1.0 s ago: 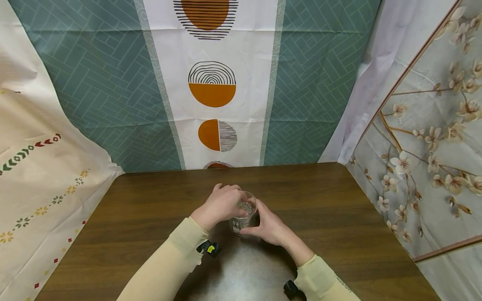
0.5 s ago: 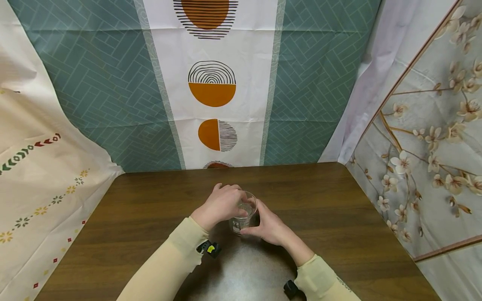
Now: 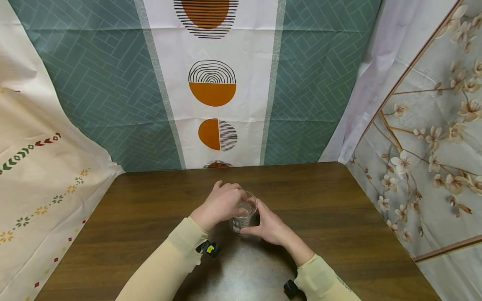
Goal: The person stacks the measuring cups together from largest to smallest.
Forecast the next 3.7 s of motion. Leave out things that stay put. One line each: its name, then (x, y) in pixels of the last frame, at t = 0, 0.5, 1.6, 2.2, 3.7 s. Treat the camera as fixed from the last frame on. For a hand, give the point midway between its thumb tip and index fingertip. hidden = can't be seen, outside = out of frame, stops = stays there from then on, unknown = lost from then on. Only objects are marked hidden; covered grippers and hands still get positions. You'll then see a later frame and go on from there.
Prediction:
left hand: (245, 210) (244, 207) (239, 204) (237, 202) (229, 204)

